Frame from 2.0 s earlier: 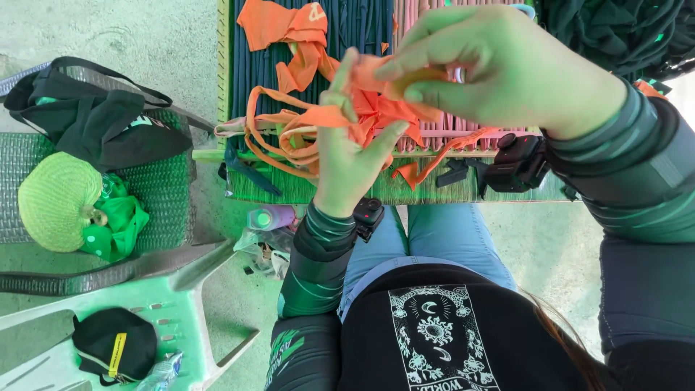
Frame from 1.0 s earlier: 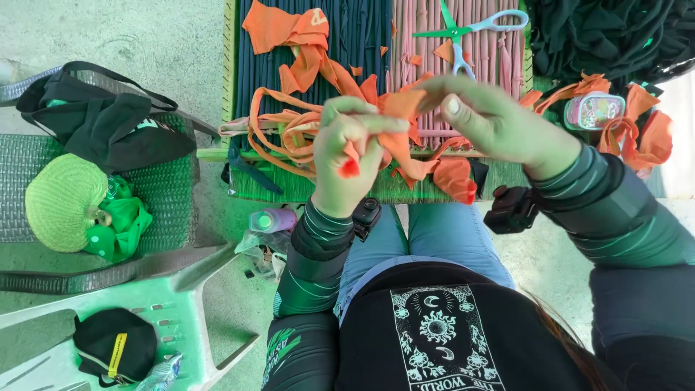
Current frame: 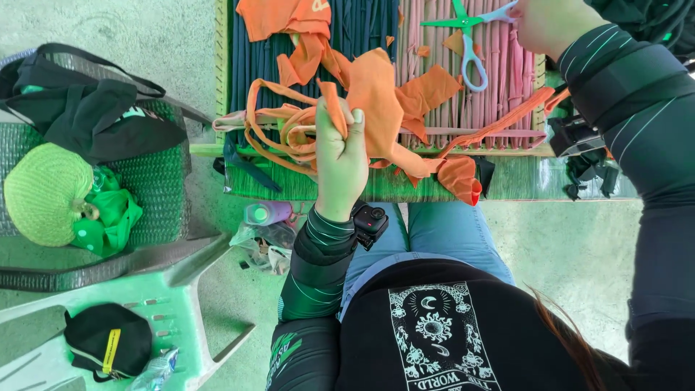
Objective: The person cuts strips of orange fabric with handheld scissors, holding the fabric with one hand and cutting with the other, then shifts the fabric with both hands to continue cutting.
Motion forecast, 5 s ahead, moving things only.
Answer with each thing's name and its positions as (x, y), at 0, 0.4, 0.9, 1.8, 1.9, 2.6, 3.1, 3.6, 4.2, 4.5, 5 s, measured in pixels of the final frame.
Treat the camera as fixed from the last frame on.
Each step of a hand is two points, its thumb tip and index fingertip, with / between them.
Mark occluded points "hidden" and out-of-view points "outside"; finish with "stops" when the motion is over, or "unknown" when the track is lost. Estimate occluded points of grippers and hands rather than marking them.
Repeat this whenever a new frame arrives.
scissors with pale blue handles: (469, 23) (515, 17) (532, 141) (468, 174) (465, 176) (477, 168) (460, 171) (466, 172) (459, 178) (459, 172) (461, 180)
orange fabric strip: (375, 106) (371, 106) (407, 102) (407, 102) (405, 101) (402, 113) (402, 118) (402, 124) (401, 133) (400, 126) (404, 121)
left hand: (357, 113)/(348, 102) (367, 115)/(346, 123) (383, 96)/(369, 101) (384, 95)/(371, 102) (380, 96)/(368, 101) (402, 119)/(362, 102) (394, 106)/(362, 100) (393, 117)/(380, 104) (397, 128)/(374, 112) (414, 149)/(376, 111) (421, 154)/(379, 110)
right hand: (517, 21)/(517, 19) (554, 26)/(565, 25) (524, 174)/(506, 150) (469, 207)/(461, 182) (468, 216)/(462, 184) (479, 199)/(475, 180) (470, 198)/(467, 181) (475, 196)/(473, 174) (473, 203)/(470, 185) (475, 202)/(472, 188) (472, 214)/(470, 200)

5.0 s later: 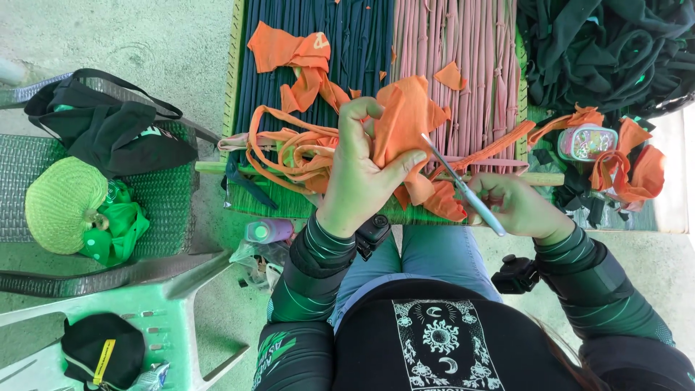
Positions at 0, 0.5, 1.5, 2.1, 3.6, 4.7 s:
scissors with pale blue handles: (457, 180) (455, 170) (455, 162) (489, 97) (462, 110) (467, 169)
orange fabric strip: (404, 122) (408, 123) (417, 130) (425, 139) (396, 134) (394, 134)
left hand: (420, 153)/(382, 111) (421, 146)/(386, 108) (414, 141)/(386, 90) (419, 154)/(394, 97) (404, 143)/(398, 122) (408, 144)/(400, 106)
right hand: (469, 218)/(466, 205) (468, 204)/(465, 197) (459, 199)/(457, 186) (459, 147)/(460, 118) (445, 170)/(454, 132) (483, 201)/(485, 182)

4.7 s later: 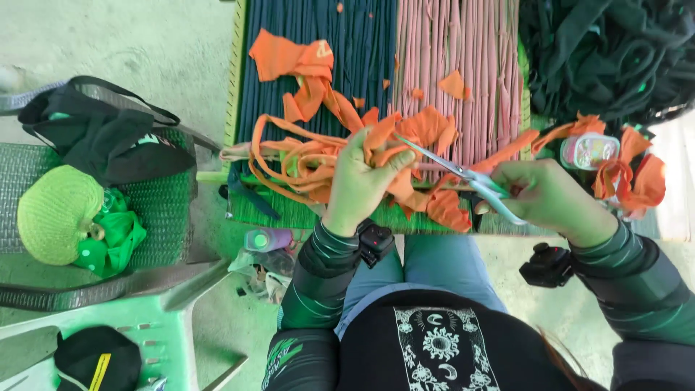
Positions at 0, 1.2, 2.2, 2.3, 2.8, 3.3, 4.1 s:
scissors with pale blue handles: (467, 176) (513, 82) (478, 164) (477, 164) (480, 167) (480, 166) (467, 76)
left hand: (408, 151)/(400, 114) (409, 143)/(402, 131) (421, 162)/(411, 135) (420, 162)/(411, 135) (415, 162)/(407, 133) (420, 156)/(412, 125) (410, 144)/(422, 133)
right hand: (483, 208)/(485, 189) (545, 100)/(551, 100) (505, 201)/(498, 165) (509, 203)/(504, 164) (510, 201)/(512, 166) (508, 192)/(513, 182) (421, 149)/(418, 134)

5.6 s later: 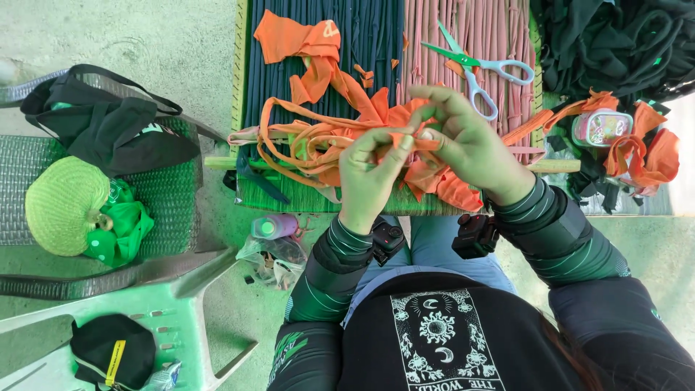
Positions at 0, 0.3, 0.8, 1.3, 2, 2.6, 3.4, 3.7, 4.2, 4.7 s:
left hand: (408, 143)/(409, 137) (399, 130)/(393, 131) (410, 132)/(406, 129) (399, 121)/(392, 126) (390, 113)/(396, 109) (411, 132)/(420, 111) (404, 130)/(417, 130) (405, 129)/(416, 120) (412, 144)/(396, 124) (423, 147)/(417, 98)
right hand: (420, 141)/(411, 111) (425, 154)/(423, 144) (436, 136)/(440, 158) (416, 138)/(417, 130) (422, 164)/(413, 159) (424, 126)/(425, 119) (427, 136)/(423, 121) (426, 123)/(430, 120) (427, 142)/(433, 135) (432, 141)/(441, 127)

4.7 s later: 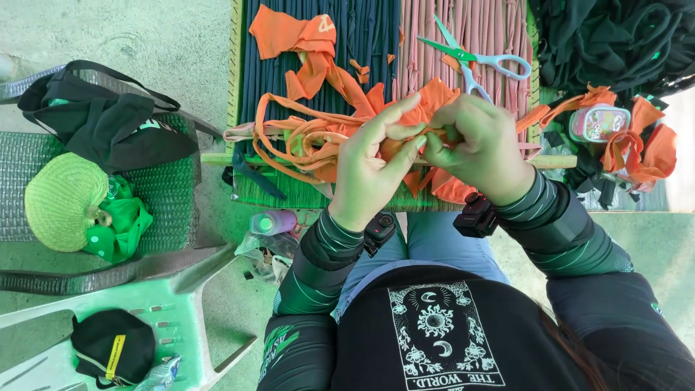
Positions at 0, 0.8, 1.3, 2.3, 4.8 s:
scissors with pale blue handles: (465, 56) (465, 56) (465, 56) (465, 56) (556, 75)
orange fabric strip: (421, 130) (421, 132) (415, 125) (418, 137) (384, 118)
left hand: (421, 143)/(413, 93) (418, 145)/(410, 130) (402, 113)/(396, 113) (411, 148)/(407, 122) (383, 102)/(376, 82)
right hand: (429, 137)/(439, 123) (435, 140)/(432, 125) (430, 151)/(433, 146) (438, 142)/(436, 142) (564, 104)/(559, 100)

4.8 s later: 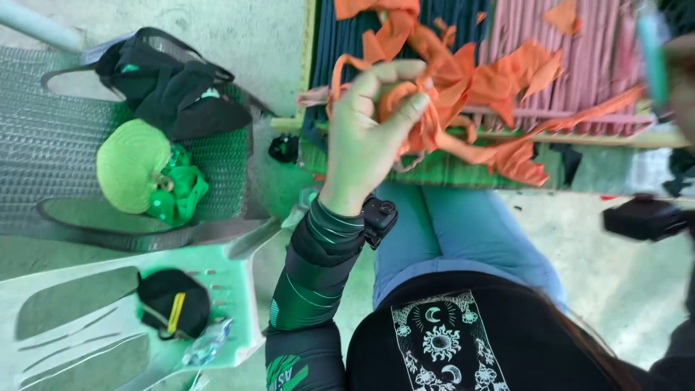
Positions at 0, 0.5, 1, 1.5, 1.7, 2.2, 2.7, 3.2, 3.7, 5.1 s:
scissors with pale blue handles: (652, 49) (442, 73) (489, 88) (522, 40) (520, 52) (464, 125) (457, 125) (480, 122) (471, 134) (484, 121)
orange fabric strip: (424, 109) (446, 101) (418, 95) (449, 101) (454, 106) (409, 92) (431, 95) (413, 92) (422, 101) (424, 103)
left hand: (424, 91)/(416, 68) (454, 111)/(456, 94) (406, 98)/(404, 68) (446, 115)/(451, 86) (452, 117)/(448, 95) (397, 95)/(384, 85) (427, 99)/(415, 84) (403, 83)/(406, 65) (421, 97)/(405, 85) (425, 97)/(409, 80)
right hand: (658, 85)/(652, 79) (458, 126)/(468, 90) (485, 132)/(493, 111) (476, 101)/(499, 66) (474, 115)/(498, 78) (477, 189)/(485, 139) (472, 184)/(475, 145) (490, 172)/(493, 144) (490, 176)/(493, 153) (505, 168)/(504, 157)

